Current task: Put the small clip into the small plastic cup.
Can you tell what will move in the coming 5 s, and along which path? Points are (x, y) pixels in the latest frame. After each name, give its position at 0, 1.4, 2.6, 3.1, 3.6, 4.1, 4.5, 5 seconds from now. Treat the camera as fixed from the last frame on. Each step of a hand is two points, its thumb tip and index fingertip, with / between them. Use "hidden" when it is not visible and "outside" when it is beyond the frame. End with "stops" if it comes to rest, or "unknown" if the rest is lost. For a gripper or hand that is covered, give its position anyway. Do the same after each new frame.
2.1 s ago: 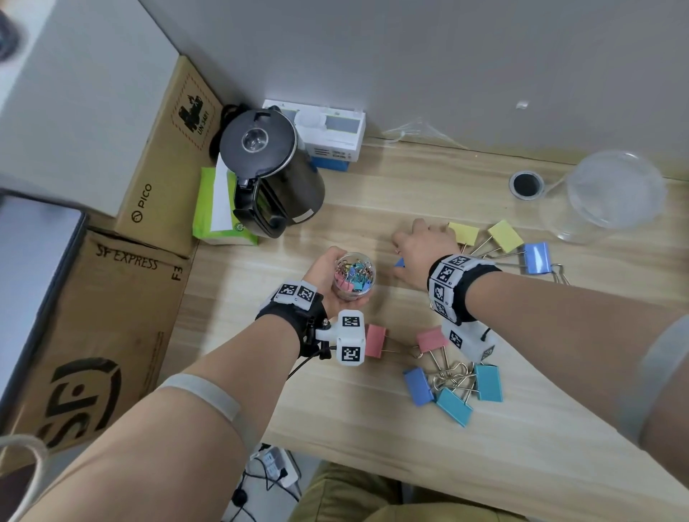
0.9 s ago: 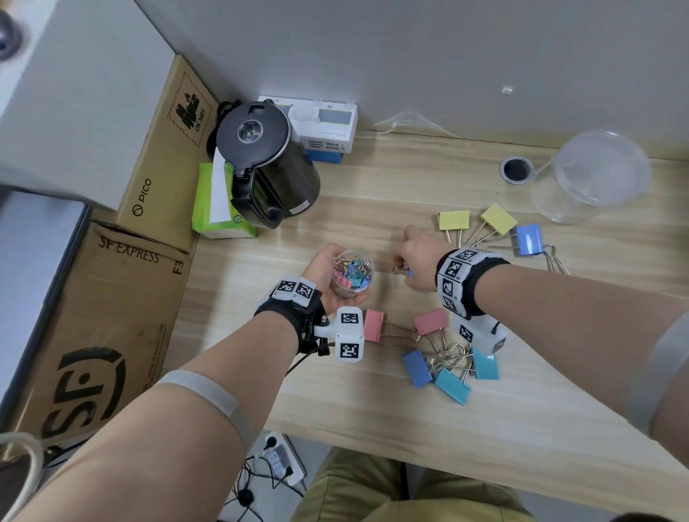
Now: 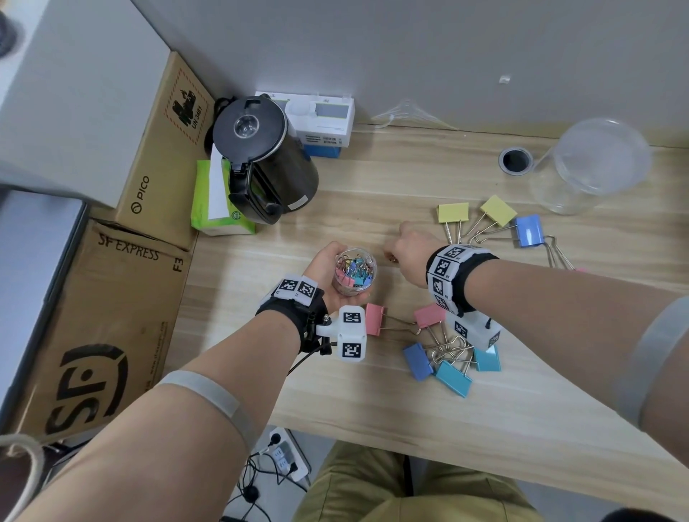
small clear plastic cup of small clips: (354, 271) (381, 277) (467, 280) (486, 285) (490, 275) (483, 279) (481, 260) (482, 200)
small clear lid: hidden hidden hidden hidden (502, 269) (495, 266) (488, 257) (483, 195)
left hand: (352, 252)/(371, 267) (378, 251)/(395, 258) (503, 246)/(494, 283) (530, 261)/(511, 282) (483, 236)/(510, 268) (486, 258)/(505, 269) (480, 243)/(502, 256) (463, 181)/(474, 208)
right hand: (419, 262)/(397, 259) (384, 272)/(380, 259) (582, 285)/(624, 266) (595, 269)/(646, 262) (509, 302)/(503, 247) (485, 276)/(524, 272) (479, 276)/(508, 246) (476, 212)/(503, 175)

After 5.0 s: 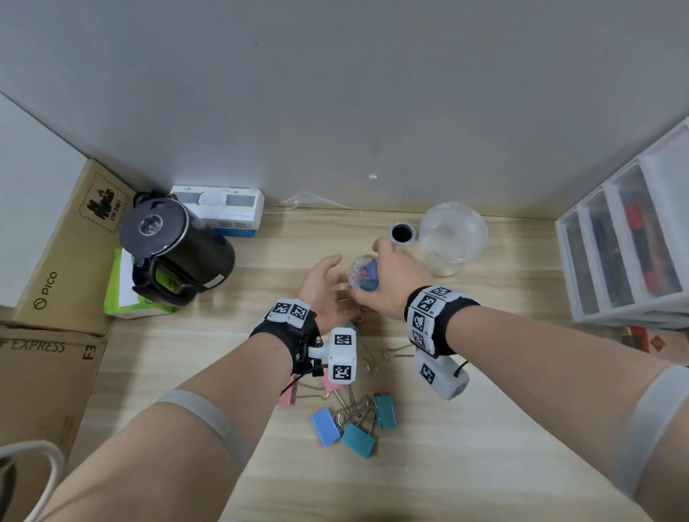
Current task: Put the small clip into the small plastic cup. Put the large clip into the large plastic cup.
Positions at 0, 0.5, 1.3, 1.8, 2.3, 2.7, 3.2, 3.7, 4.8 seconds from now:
small clear plastic cup of small clips: (364, 273) (363, 236) stops
small clear lid: (364, 270) (363, 233) (369, 233) stops
large clear plastic cup: (450, 239) (450, 239) (461, 233) (465, 262) (391, 319) (375, 322) (363, 328) (353, 326) (340, 314)
large clear round lid: (453, 231) (453, 231) (462, 226) (480, 256) (411, 315) (393, 322) (395, 336) hidden hidden
left hand: (344, 260)/(359, 280) (329, 223)/(341, 237) (330, 233)/(341, 250) (348, 260)/(363, 279) (366, 285)/(401, 319) (353, 302)/(381, 322) (331, 311)/(365, 333) (325, 307)/(356, 330) (310, 295)/(342, 321)
right hand: (353, 287)/(375, 254) (363, 240)/(369, 228) (389, 234)/(404, 214) (445, 290)/(466, 261) (396, 305)/(423, 273) (386, 301)/(402, 288) (404, 393)/(396, 292) (477, 395)/(498, 344) (426, 364)/(432, 334)

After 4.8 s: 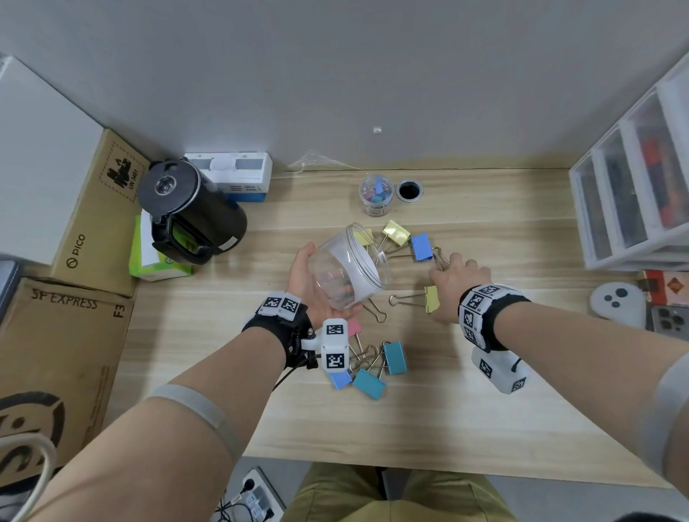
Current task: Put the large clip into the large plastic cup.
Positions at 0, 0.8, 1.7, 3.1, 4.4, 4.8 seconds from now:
large clear plastic cup: (349, 267) (372, 268) (375, 280) (373, 278) (351, 267) (335, 260)
large yellow binder clip: (432, 299) (435, 271) (401, 294) (383, 267) (348, 258) (332, 252)
large pink binder clip: hidden (450, 267) hidden (392, 289) (362, 280) (347, 275)
left hand: (318, 245)/(350, 270) (347, 241)/(375, 262) (353, 253)/(376, 285) (353, 248)/(383, 278) (322, 249)/(352, 267) (304, 242)/(339, 261)
right hand: (434, 313)/(440, 285) (430, 291)/(438, 271) (410, 325)/(398, 284) (409, 285)/(385, 267) (430, 258)/(428, 235) (420, 260)/(416, 236)

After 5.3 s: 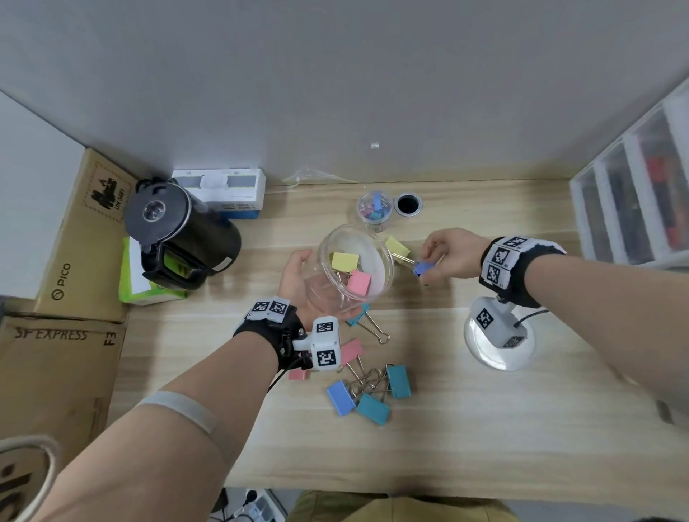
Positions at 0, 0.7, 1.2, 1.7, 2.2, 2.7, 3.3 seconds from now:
large clear plastic cup: (349, 271) (353, 299) (353, 302) (357, 305) (361, 304) (364, 301) (348, 294)
large yellow binder clip: (344, 262) (352, 292) hidden hidden hidden hidden (350, 282)
large pink binder clip: (358, 283) (365, 317) hidden hidden hidden hidden (360, 304)
large blue binder clip: (423, 268) (381, 287) (346, 327) (342, 325) (344, 325) (338, 310) (328, 307)
left hand: (316, 253)/(351, 268) (330, 279)/(356, 301) (325, 284)/(363, 297) (330, 286)/(366, 307) (332, 284)/(368, 306) (333, 279)/(371, 303) (316, 274)/(351, 289)
right hand: (419, 282)/(425, 262) (388, 300)/(369, 279) (344, 308)/(362, 322) (367, 323)/(356, 317) (362, 340)/(358, 317) (343, 326)/(350, 311) (354, 258)/(356, 259)

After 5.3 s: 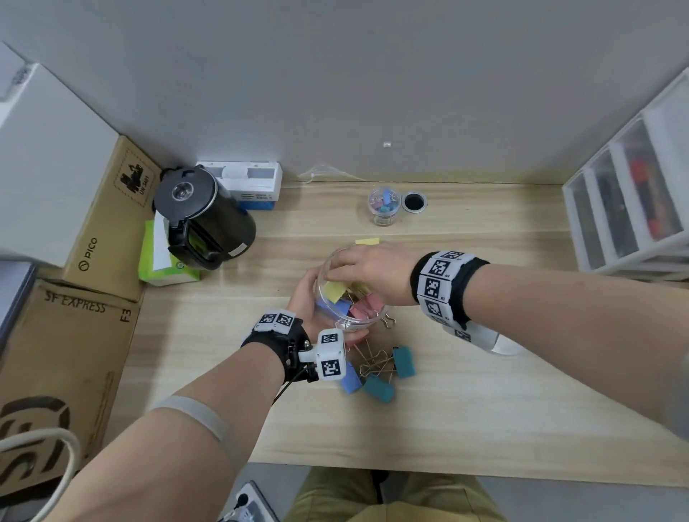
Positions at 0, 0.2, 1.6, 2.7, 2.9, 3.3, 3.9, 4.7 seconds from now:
large clear plastic cup: (350, 291) (344, 291) (300, 290) (313, 287) (326, 293) (339, 294) (335, 289) (331, 294)
large yellow binder clip: (368, 242) hidden (371, 259) (352, 239) (349, 246) (344, 259) (336, 278) (320, 309)
large yellow binder clip: (335, 290) (332, 284) (285, 289) (300, 279) hidden hidden hidden hidden
large yellow binder clip: (358, 288) (357, 284) (310, 281) (323, 284) hidden hidden hidden hidden
large pink binder clip: (366, 307) (361, 305) (315, 301) (328, 302) (344, 316) hidden hidden hidden
large blue binder clip: (335, 308) (329, 306) (287, 309) (294, 309) (310, 312) (314, 309) (319, 305) hidden
large teal binder clip: hidden hidden (363, 295) (330, 242) (329, 296) (320, 300) (320, 280) (304, 290)
left hand: (329, 270)/(346, 281) (320, 270)/(340, 283) (274, 274)/(301, 287) (278, 275)/(319, 290) (303, 275)/(342, 294) (321, 271)/(355, 290) (317, 267)/(355, 287) (313, 271)/(348, 289)
right hand: (374, 295)/(327, 275) (367, 267)/(341, 263) (373, 269)/(375, 257) (339, 263)/(336, 227) (342, 313)/(324, 276) (328, 311)/(319, 275) (325, 292)/(330, 263) (320, 290)/(307, 292)

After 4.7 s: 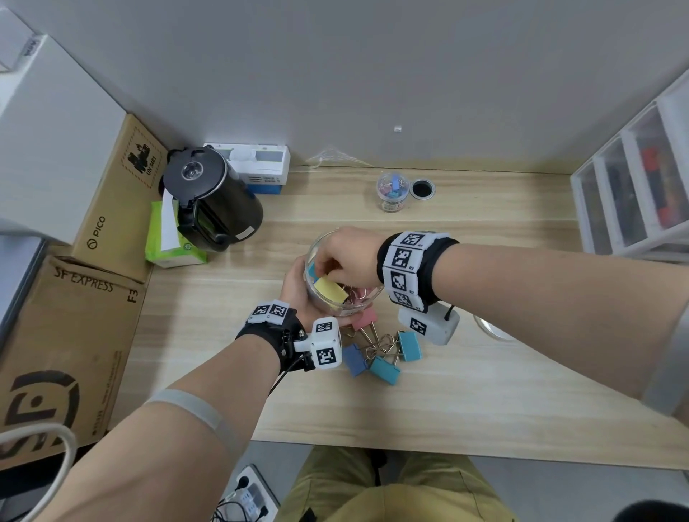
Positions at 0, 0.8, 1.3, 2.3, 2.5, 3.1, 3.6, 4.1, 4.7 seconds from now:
large clear plastic cup: (340, 277) (293, 294) (264, 305) (265, 301) (266, 305) (276, 284) (299, 283) (311, 287) (307, 290)
large yellow binder clip: (331, 290) (283, 313) (259, 325) (258, 322) (260, 325) (269, 302) (292, 302) (310, 305) (303, 303)
large yellow binder clip: hidden hidden (262, 289) (262, 285) (263, 289) (273, 268) hidden hidden hidden
large yellow binder clip: hidden hidden (279, 295) (280, 292) (280, 296) (290, 276) hidden hidden hidden
large pink binder clip: hidden hidden (286, 313) (285, 311) (286, 314) (295, 292) hidden hidden hidden
large teal binder clip: (313, 272) (270, 292) (244, 303) (242, 301) (244, 305) (254, 281) (282, 279) (297, 283) (290, 286)
large pink binder clip: (364, 317) (364, 317) hidden hidden hidden (312, 235) (321, 289) (316, 289) (310, 289)
large pink binder clip: (308, 334) (308, 334) (308, 334) (308, 334) (311, 358) (300, 242) (313, 295) (328, 308) (319, 309)
right hand: (331, 270)/(317, 273) (349, 300)/(362, 276) (345, 304)/(355, 295) (315, 337)/(325, 307) (323, 373)/(319, 336) (323, 251)/(300, 232) (329, 285)/(301, 286) (338, 299)/(336, 297) (318, 298)/(291, 283)

